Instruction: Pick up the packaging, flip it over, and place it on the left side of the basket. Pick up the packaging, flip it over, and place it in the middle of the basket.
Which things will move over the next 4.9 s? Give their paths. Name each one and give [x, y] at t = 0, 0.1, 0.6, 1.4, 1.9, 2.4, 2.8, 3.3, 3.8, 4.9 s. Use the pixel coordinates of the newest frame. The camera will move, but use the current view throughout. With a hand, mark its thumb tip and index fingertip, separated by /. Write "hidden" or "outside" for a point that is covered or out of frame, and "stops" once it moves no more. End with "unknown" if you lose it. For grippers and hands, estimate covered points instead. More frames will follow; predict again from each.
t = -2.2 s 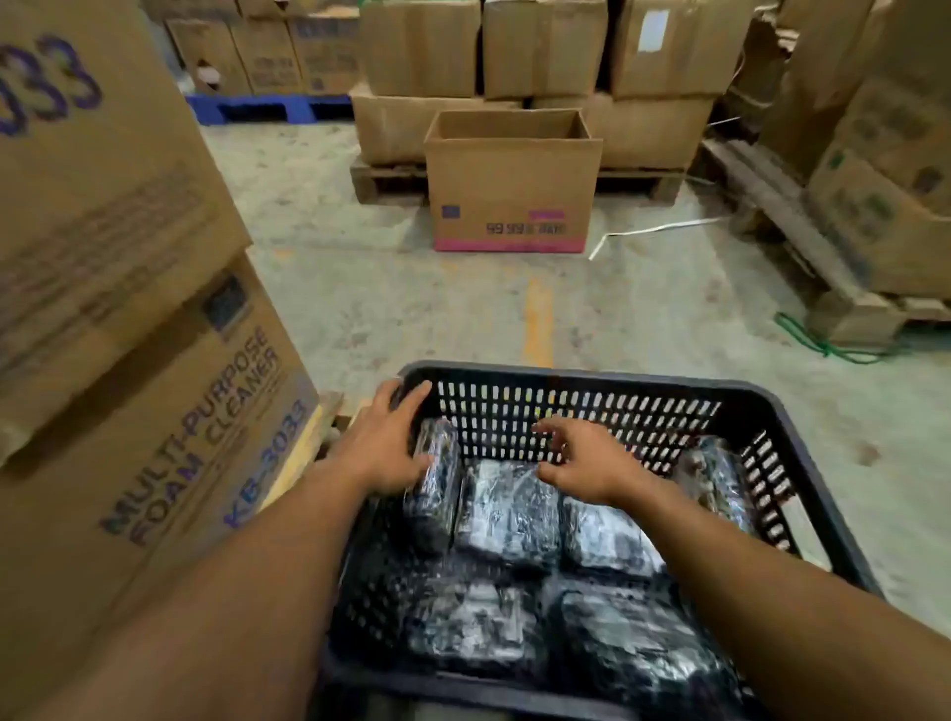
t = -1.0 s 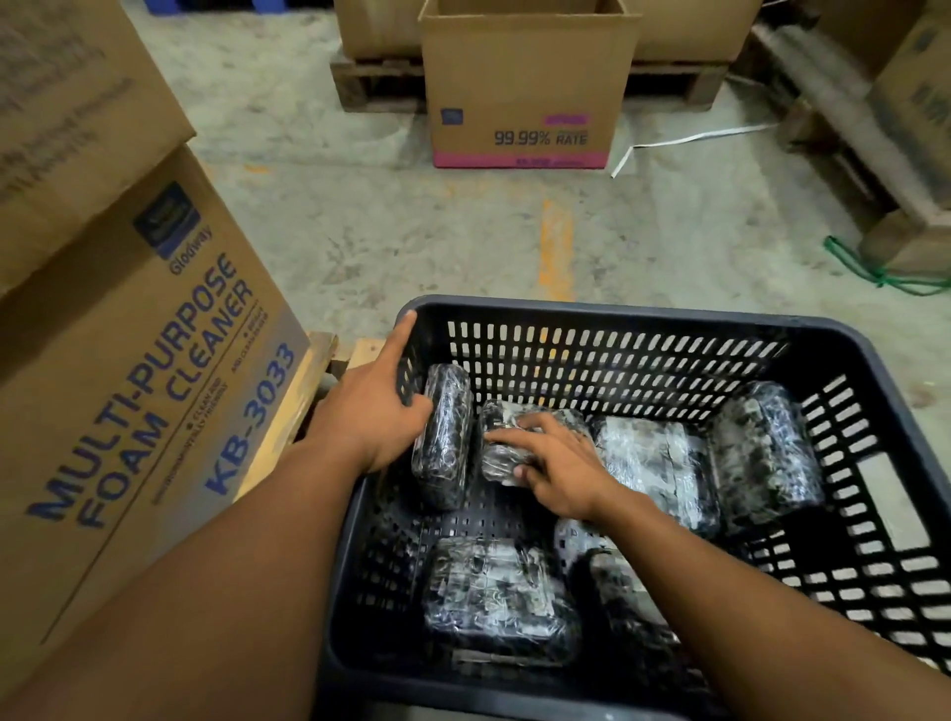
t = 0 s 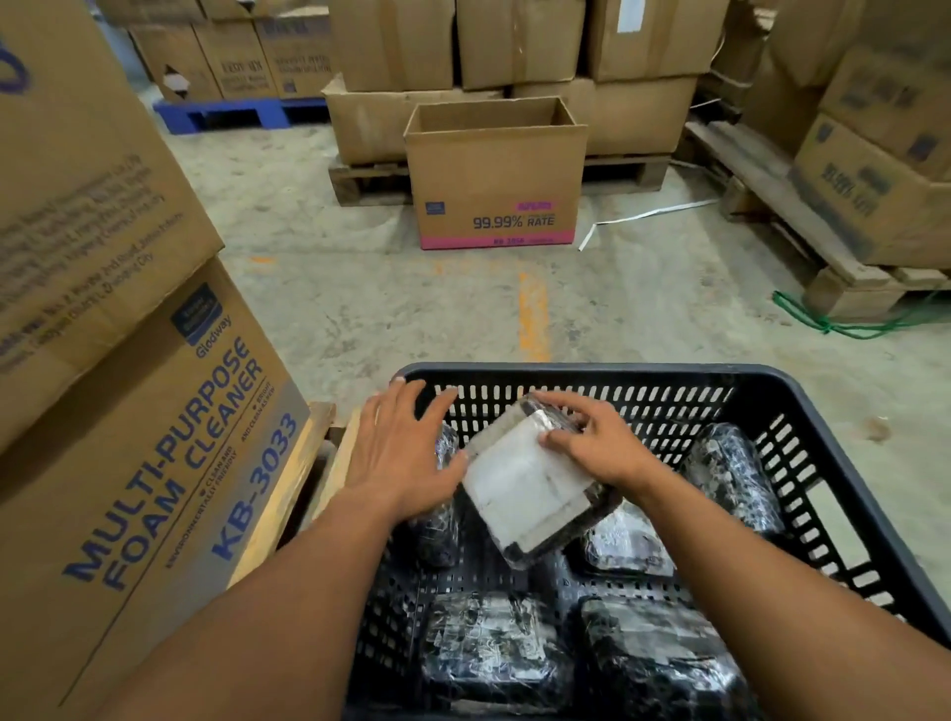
black plastic-wrapped package with white label: [535, 483] [545, 466] [514, 473] [493, 445] [500, 452] [500, 428] [507, 445] [496, 477] [505, 497] [519, 551]
black plastic-wrapped package with white label: [437, 523] [437, 523] [437, 523] [437, 523] [437, 523] [437, 523] [437, 523] [437, 523] [437, 523] [469, 485]
left hand: [465, 446]/[451, 377] [491, 427]/[462, 372] [472, 391]/[473, 382] [468, 397]/[439, 375] [478, 430]/[458, 391] [464, 409]/[446, 385] [485, 436]/[470, 395] [440, 380]/[424, 372] [421, 444]/[387, 370] [422, 445]/[411, 378]
right hand: [543, 436]/[529, 393] [561, 417]/[554, 378] [542, 401]/[536, 384] [521, 412]/[533, 382] [533, 412]/[543, 393] [544, 420]/[561, 413] [534, 426]/[553, 383] [530, 453]/[521, 389] [537, 501]/[550, 449] [501, 482]/[499, 458]

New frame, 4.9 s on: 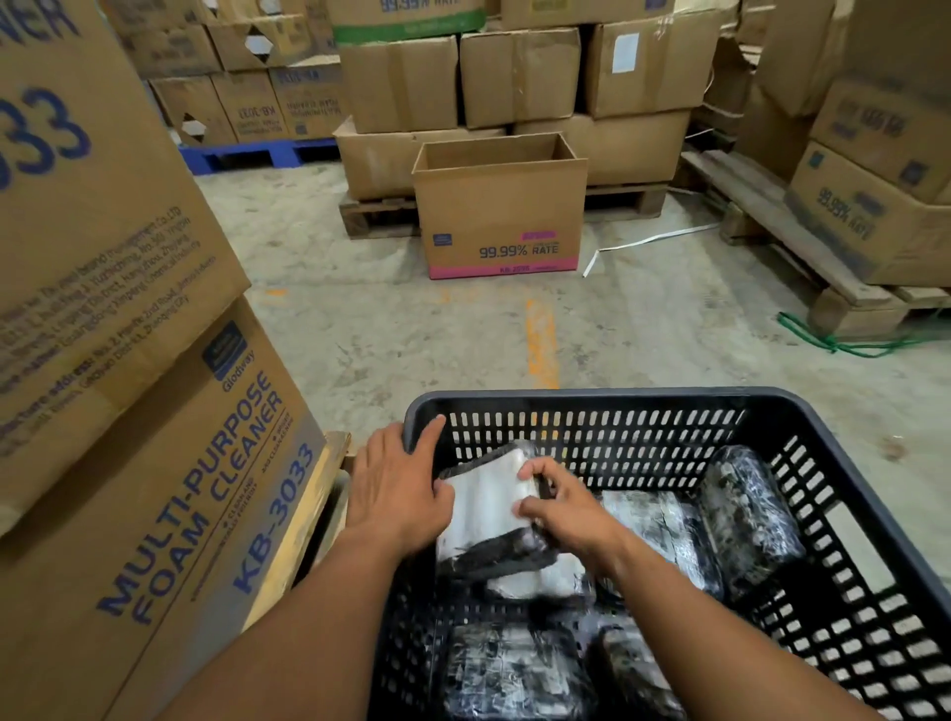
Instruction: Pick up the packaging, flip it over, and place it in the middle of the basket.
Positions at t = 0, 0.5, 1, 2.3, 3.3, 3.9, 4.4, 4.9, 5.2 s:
black plastic-wrapped package with white label: [490, 513] [549, 445] [539, 505] [493, 518] [491, 615] stops
black plastic-wrapped package with white label: [514, 672] [514, 672] [514, 672] [514, 672] [510, 620] [509, 625] [533, 501] [506, 461] [515, 443]
left hand: [440, 473]/[428, 407] [500, 423]/[483, 378] [448, 424]/[418, 387] [443, 493]/[407, 403] [427, 504]/[404, 423] [436, 507]/[418, 419] [510, 460]/[482, 423] [474, 415]/[447, 400] [487, 422]/[460, 406]
right hand: [518, 509]/[516, 485] [589, 434]/[590, 378] [549, 489]/[557, 424] [517, 543]/[547, 495] [531, 572]/[505, 580] [517, 603]/[511, 582] [584, 422]/[569, 423] [554, 439]/[570, 432] [541, 428]/[565, 381]

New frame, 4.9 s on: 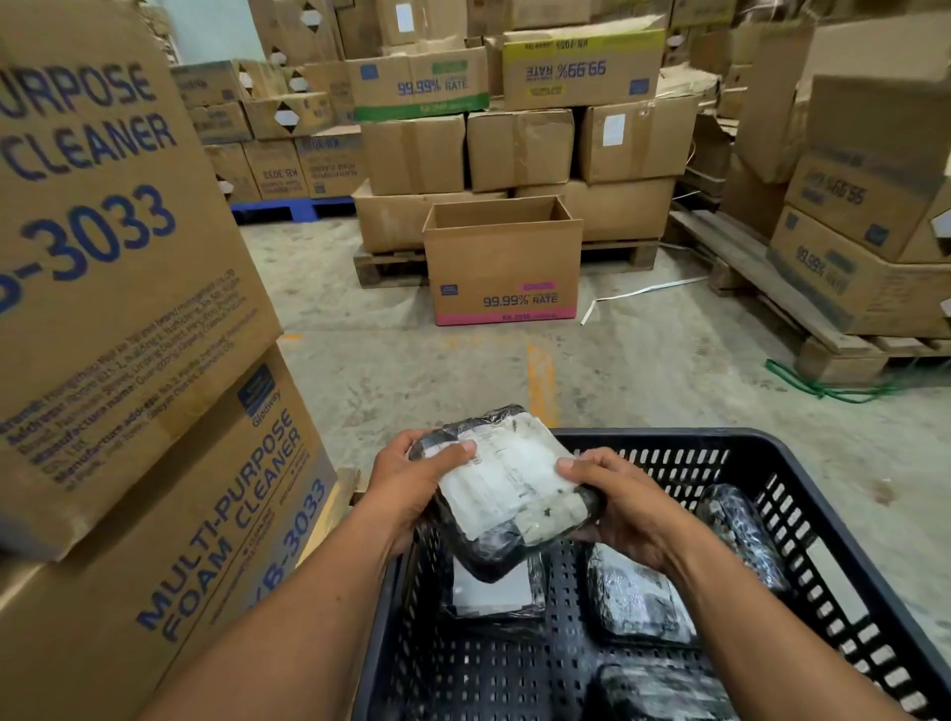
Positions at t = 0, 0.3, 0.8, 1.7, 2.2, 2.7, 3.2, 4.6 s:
black plastic-wrapped package with white label: [505, 491] [513, 474] [508, 487] [494, 541] stops
black plastic-wrapped package with white label: [639, 595] [639, 595] [639, 595] [639, 595] [639, 595] [639, 595] [648, 557] [608, 509]
left hand: [477, 450]/[453, 436] [489, 456]/[464, 442] [466, 449]/[454, 436] [461, 502]/[422, 444] [499, 521]/[496, 457] [543, 533]/[510, 478] [541, 533]/[509, 482] [580, 462]/[536, 462]
right hand: [549, 471]/[564, 467] [538, 462]/[560, 420] [542, 475]/[556, 472] [510, 513]/[545, 483] [570, 507]/[579, 505] [570, 608]/[583, 546] [605, 578]/[609, 546] [626, 489]/[636, 464]

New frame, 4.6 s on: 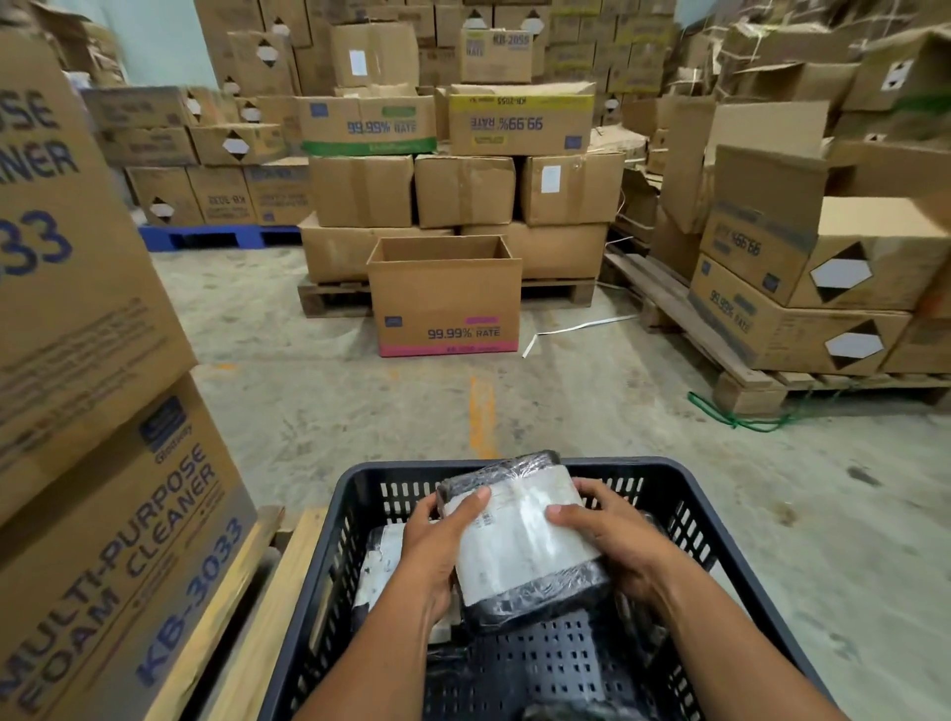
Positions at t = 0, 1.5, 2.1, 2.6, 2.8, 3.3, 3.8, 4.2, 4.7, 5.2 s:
black plastic-wrapped package with white label: [523, 538] [524, 578] [539, 621] stops
black plastic-wrapped package with white label: [652, 573] [652, 573] [652, 573] [626, 572] [611, 566] [614, 572] [548, 551] [527, 519] [536, 535] [533, 549]
left hand: [496, 493]/[460, 493] [452, 575]/[413, 529] [453, 572]/[414, 529] [466, 572]/[423, 532] [467, 575]/[422, 533] [491, 564]/[468, 516] [505, 552]/[504, 527] [502, 507]/[475, 511] [499, 493]/[495, 502] [504, 512]/[486, 490]
right hand: [542, 518]/[555, 493] [540, 598]/[571, 554] [555, 571]/[563, 543] [609, 588]/[624, 544] [601, 583]/[605, 539] [620, 559]/[624, 517] [583, 504]/[569, 506] [564, 485]/[566, 507] [551, 500]/[573, 489] [553, 530]/[559, 502]

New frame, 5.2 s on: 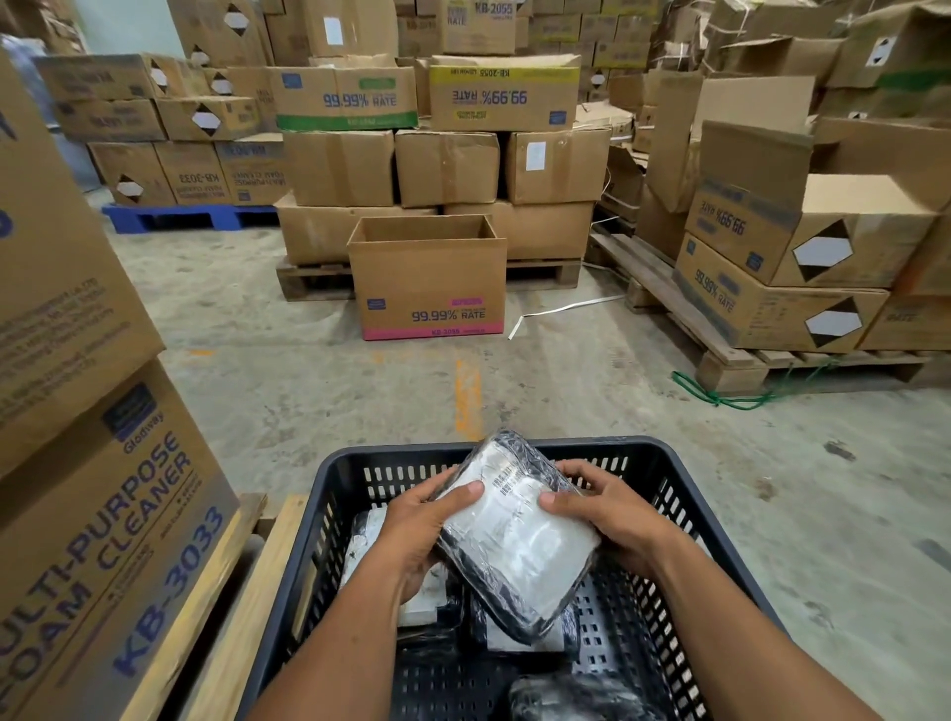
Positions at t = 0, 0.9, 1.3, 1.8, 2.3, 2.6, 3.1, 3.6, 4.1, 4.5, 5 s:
black plastic-wrapped package with white label: [516, 532] [503, 559] [504, 571] [528, 621] [528, 621] [528, 621] [528, 621] [528, 621] hidden hidden hidden
black plastic-wrapped package with white label: [580, 699] [580, 699] [580, 699] [580, 699] [571, 671] [568, 668] [547, 605] [524, 533] [525, 557] [527, 550] [513, 562]
left hand: [488, 494]/[470, 473] [450, 571]/[416, 522] [454, 570]/[418, 523] [464, 576]/[426, 529] [471, 570]/[438, 526] [477, 574]/[444, 527] [519, 528]/[507, 539] [475, 504]/[470, 512] [485, 511]/[470, 496] [435, 545]/[402, 510] [441, 562]/[415, 521]
right hand: [537, 512]/[544, 483] [530, 571]/[545, 518] [541, 582]/[550, 539] outside/[573, 706] [576, 605]/[580, 608] [563, 661]/[563, 613] [564, 541]/[566, 536] [584, 485]/[571, 480] [546, 532]/[561, 520] [539, 542]/[563, 501] [529, 542]/[555, 510]

